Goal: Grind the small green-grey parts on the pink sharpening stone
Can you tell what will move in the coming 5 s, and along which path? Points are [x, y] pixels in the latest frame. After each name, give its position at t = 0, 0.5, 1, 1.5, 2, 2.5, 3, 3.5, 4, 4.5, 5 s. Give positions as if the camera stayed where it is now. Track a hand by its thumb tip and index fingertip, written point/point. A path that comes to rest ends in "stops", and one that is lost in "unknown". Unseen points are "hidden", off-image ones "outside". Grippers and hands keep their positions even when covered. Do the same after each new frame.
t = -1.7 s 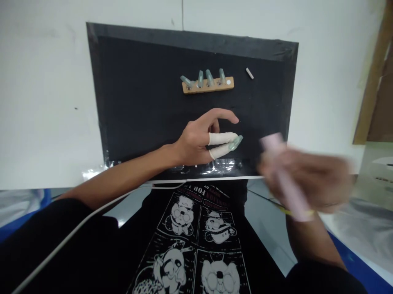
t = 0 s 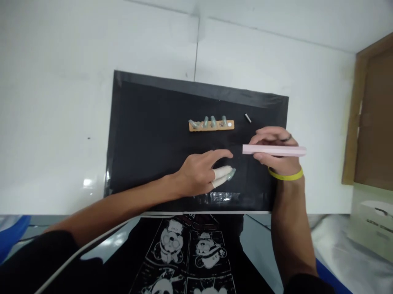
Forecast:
pink stick-shaped tool: [274, 150] [261, 156] [269, 131] [272, 126] [283, 128] [279, 129] [293, 127] [291, 126] [296, 83] [289, 84] [284, 87]
green-grey nail tip: [232, 174] [229, 170] [226, 155] [225, 150] [223, 152] [228, 161] [247, 158] [249, 154] [249, 156] [249, 153] [250, 146]
left hand: [230, 172]/[229, 168] [227, 172]/[230, 170] [225, 159]/[224, 153] [225, 155]/[223, 149] [224, 157]/[222, 153] [228, 166]/[227, 163] [246, 161]/[246, 158] [246, 155]/[247, 154] [248, 157]/[247, 155] [248, 155]/[247, 153] [251, 153]/[250, 146]
right hand: [250, 156]/[258, 132] [243, 167]/[249, 155] [270, 143]/[261, 120] [272, 131]/[263, 119] [281, 136]/[272, 122] [278, 137]/[271, 122] [290, 134]/[283, 124] [288, 134]/[281, 123] [290, 90]/[282, 77] [289, 91]/[277, 78] [283, 94]/[273, 82]

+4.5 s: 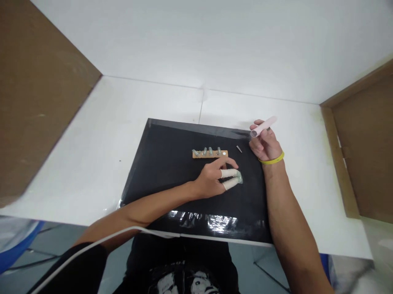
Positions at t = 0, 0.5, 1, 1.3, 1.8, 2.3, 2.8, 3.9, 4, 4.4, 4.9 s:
pink stick-shaped tool: [263, 127] [261, 129] [258, 128] [257, 129] [256, 128] [256, 128] [256, 128] [254, 136] [251, 141] [246, 146] [241, 147]
green-grey nail tip: [240, 177] [238, 171] [260, 194] [261, 190] [253, 171] [253, 173] [254, 176] [253, 175] [255, 177] [256, 183] [256, 186]
left hand: [240, 179]/[238, 177] [239, 176]/[239, 171] [258, 200]/[258, 196] [260, 196]/[258, 191] [253, 174]/[247, 176] [254, 176]/[251, 173] [255, 179]/[253, 174] [250, 176]/[253, 172] [252, 179]/[254, 174] [253, 185]/[255, 182] [253, 188]/[255, 186]
right hand: [262, 132]/[256, 123] [259, 134]/[254, 125] [253, 133]/[251, 126] [252, 133]/[250, 126] [251, 134]/[248, 126] [249, 134]/[247, 126] [250, 134]/[246, 126] [237, 139]/[240, 133] [235, 143]/[237, 136] [231, 150]/[232, 145] [229, 150]/[229, 146]

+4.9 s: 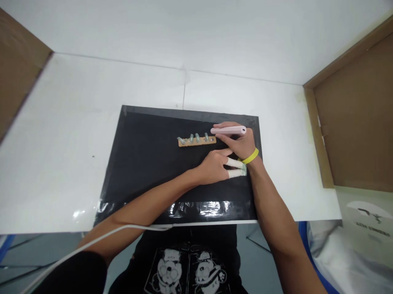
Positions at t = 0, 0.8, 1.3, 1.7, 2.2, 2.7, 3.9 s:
pink stick-shaped tool: [228, 131] [234, 127] [235, 126] [237, 124] [255, 118] [275, 129] [266, 131]
right hand: [216, 135]/[216, 131] [220, 133]/[221, 126] [220, 131]/[223, 124] [221, 130]/[224, 123] [241, 122]/[245, 113] [284, 136]/[276, 124] [273, 136]/[268, 125]

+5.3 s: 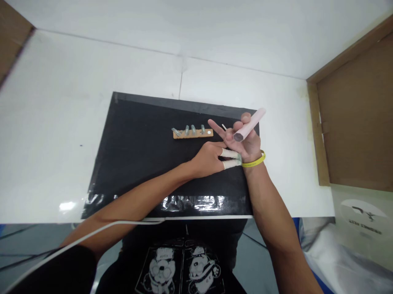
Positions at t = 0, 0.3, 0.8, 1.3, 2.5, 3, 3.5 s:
green-grey nail tip: [239, 159] [239, 160] [239, 162] [241, 164] [238, 161] [236, 157] [233, 168]
left hand: [239, 163]/[241, 160] [238, 163]/[241, 160] [239, 165]/[240, 163] [238, 164]/[240, 163] [236, 163]/[237, 161] [235, 161]/[234, 156] [232, 172]/[233, 169]

